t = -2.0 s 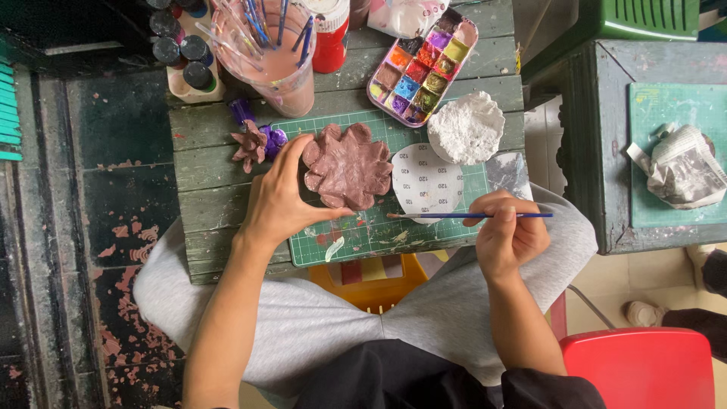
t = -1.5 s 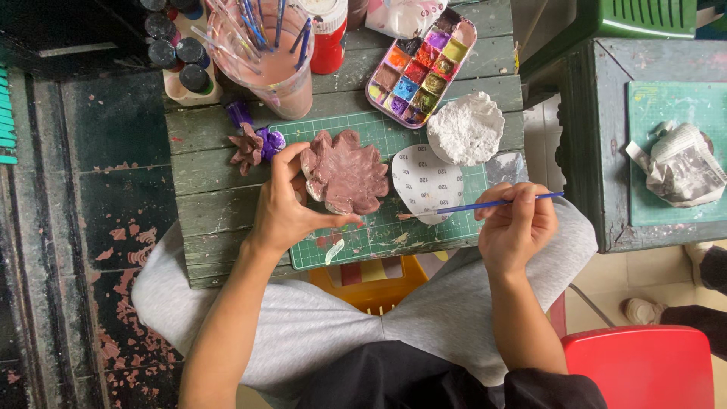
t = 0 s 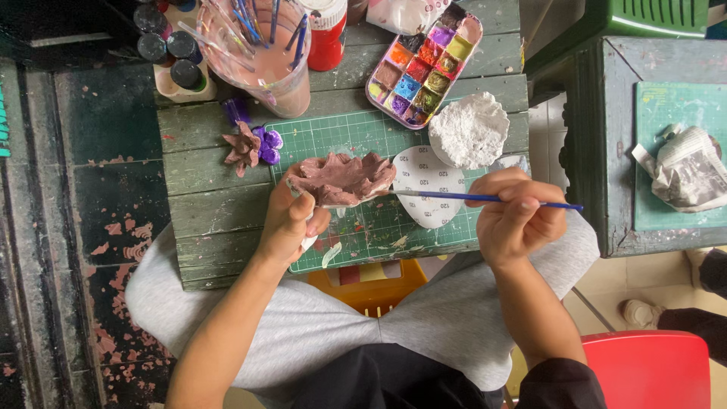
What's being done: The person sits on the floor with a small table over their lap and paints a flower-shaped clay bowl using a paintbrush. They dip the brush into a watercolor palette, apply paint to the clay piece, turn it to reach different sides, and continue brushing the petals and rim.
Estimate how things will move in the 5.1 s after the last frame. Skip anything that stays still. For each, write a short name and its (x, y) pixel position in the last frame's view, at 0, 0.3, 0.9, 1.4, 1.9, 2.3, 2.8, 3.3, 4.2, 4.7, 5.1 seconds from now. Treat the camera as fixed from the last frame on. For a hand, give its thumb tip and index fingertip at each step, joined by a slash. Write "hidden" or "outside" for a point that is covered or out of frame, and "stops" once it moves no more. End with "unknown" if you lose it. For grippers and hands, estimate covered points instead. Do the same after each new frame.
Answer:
blue-handled paintbrush: (482, 198) (470, 208) (488, 208) (485, 192) (479, 116) (411, 95) (424, 79) (437, 67) (429, 71) (441, 49) (411, 83)
left hand: (300, 202)/(326, 168) (310, 201)/(321, 166) (314, 199)/(316, 165) (317, 199)/(316, 165) (318, 194)/(320, 162) (322, 190)/(326, 159) (323, 188)/(327, 162) (318, 188)/(328, 163) stops
right hand: (530, 206)/(514, 192) (513, 222)/(502, 205) (544, 221)/(526, 202) (540, 195)/(520, 187) (512, 116)/(501, 113) (408, 95)/(417, 89) (421, 72)/(431, 75) (442, 55)/(445, 57) (435, 63)/(440, 60) (449, 33)/(452, 30) (412, 87)/(418, 78)

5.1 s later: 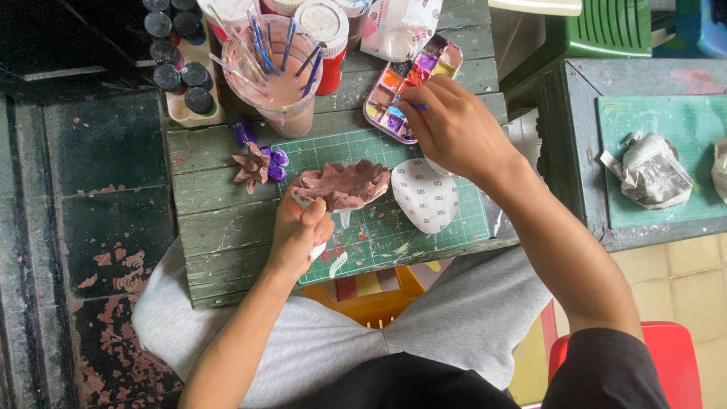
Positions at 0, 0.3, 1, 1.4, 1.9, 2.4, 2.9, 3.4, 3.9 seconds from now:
blue-handled paintbrush: (403, 105) (488, 133) (457, 210) (463, 226) (459, 207) (437, 239) (427, 250) (423, 244) (449, 220)
left hand: (316, 204)/(326, 182) (302, 200)/(322, 190) (300, 205)/(323, 194) (305, 203)/(327, 192) (305, 205)/(324, 188) (314, 204)/(324, 181) (318, 207)/(314, 177) (313, 206)/(314, 180) (311, 203)/(317, 180)
right hand: (404, 108)/(409, 100) (533, 132)/(516, 128) (495, 212)/(480, 209) (501, 237)/(486, 226) (493, 211)/(479, 210) (455, 251)/(452, 237) (425, 272)/(434, 249) (427, 262)/(434, 244) (470, 222)/(464, 217)

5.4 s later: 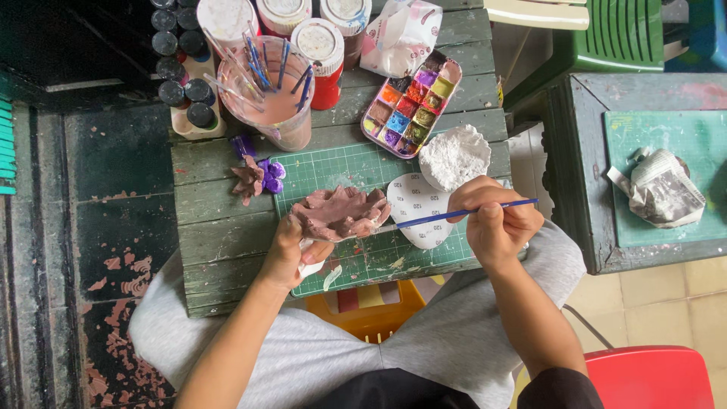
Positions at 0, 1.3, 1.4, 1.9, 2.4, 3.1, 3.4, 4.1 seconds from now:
brown flower-shaped clay bowl: (341, 214) (339, 198) (340, 198) (341, 199) (339, 196) (331, 197) (330, 196) (325, 193)
blue-handled paintbrush: (451, 215) (395, 99) (412, 86) (322, 40) (324, 22) (413, 99) (409, 110) (461, 106)
left hand: (292, 218)/(333, 218) (289, 194)/(332, 213) (291, 193)/(336, 213) (295, 193)/(337, 209) (291, 190)/(334, 207) (279, 190)/(305, 233) (280, 193)/(324, 220) (272, 194)/(337, 203)
right hand: (490, 205)/(469, 203) (381, 99)/(407, 116) (392, 83)/(420, 107) (337, 10)/(342, 19) outside/(335, 4) (417, 87)/(426, 89) (405, 107)/(414, 105) (487, 93)/(474, 99)

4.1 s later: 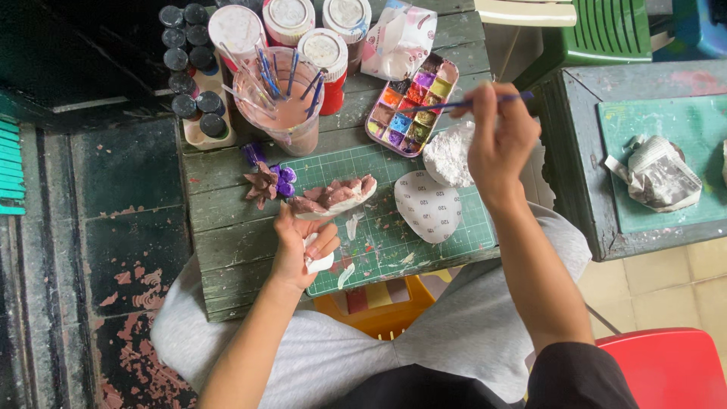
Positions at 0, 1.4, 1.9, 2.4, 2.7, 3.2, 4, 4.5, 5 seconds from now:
brown flower-shaped clay bowl: (332, 197) (331, 210) (334, 209) (341, 213) (339, 212) (339, 212) (341, 211) stops
blue-handled paintbrush: (460, 105) (446, 247) (453, 247) (460, 250) (462, 252) (461, 241) (447, 252) (320, 93) (395, 54)
left hand: (281, 200)/(343, 205) (274, 206)/(335, 213) (279, 207)/(331, 214) (289, 210)/(333, 221) (283, 208)/(336, 216) (284, 206)/(337, 216) (288, 205)/(337, 215) (291, 200)/(340, 218) (291, 201)/(345, 210)
right hand: (484, 91)/(472, 98) (463, 255)/(462, 244) (459, 249)/(461, 242) (462, 256)/(463, 243) (467, 254)/(469, 245) (461, 236)/(472, 230) (445, 249)/(454, 240) (320, 86)/(330, 78) (426, 25)/(415, 38)

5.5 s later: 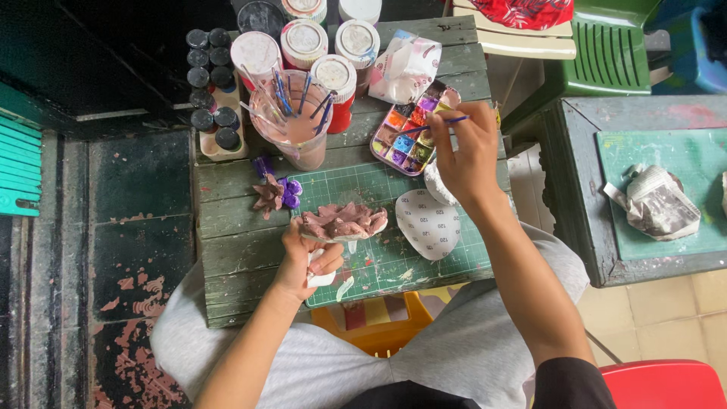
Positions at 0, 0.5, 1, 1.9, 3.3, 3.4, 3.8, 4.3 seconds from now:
brown flower-shaped clay bowl: (343, 222) (342, 220) (337, 222) (339, 222) (344, 230) (341, 236) (335, 239) (329, 245)
blue-handled paintbrush: (426, 127) (418, 139) (486, 226) (443, 249) (460, 225) (464, 233) (464, 273) (459, 229)
left hand: (289, 215)/(343, 233) (288, 213)/(342, 229) (283, 211)/(344, 225) (285, 209)/(337, 231) (290, 233)/(340, 235) (287, 229)/(340, 228) (299, 269)/(324, 209) (337, 300)/(285, 214)
right hand: (433, 118)/(437, 119) (416, 131)/(422, 131) (522, 226)/(506, 221) (457, 254)/(453, 247) (465, 215)/(468, 221) (469, 224)/(470, 220) (474, 282)/(473, 272) (473, 223)/(469, 223)

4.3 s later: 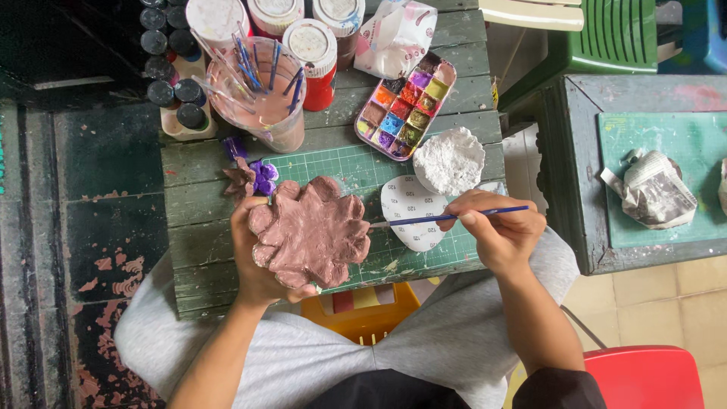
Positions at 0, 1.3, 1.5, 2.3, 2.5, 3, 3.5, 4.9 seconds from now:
brown flower-shaped clay bowl: (309, 233) (328, 218) (323, 216) (313, 218) (313, 218) (313, 218) (313, 218) (315, 211)
blue-handled paintbrush: (448, 217) (445, 204) (433, 198) (418, 203) (426, 213) (415, 212) (419, 205) (410, 198)
left hand: (317, 290)/(261, 198) (338, 269)/(292, 195) (331, 264)/(289, 183) (313, 266)/(268, 175) (308, 265)/(270, 176) (303, 262)/(270, 176) (303, 262)/(271, 177) (320, 260)/(314, 168)
right hand: (463, 212)/(458, 211) (461, 198)/(455, 198) (448, 194)/(443, 192) (426, 201)/(429, 198) (434, 201)/(433, 201) (422, 203)/(421, 206) (431, 194)/(422, 196) (421, 187)/(417, 189)

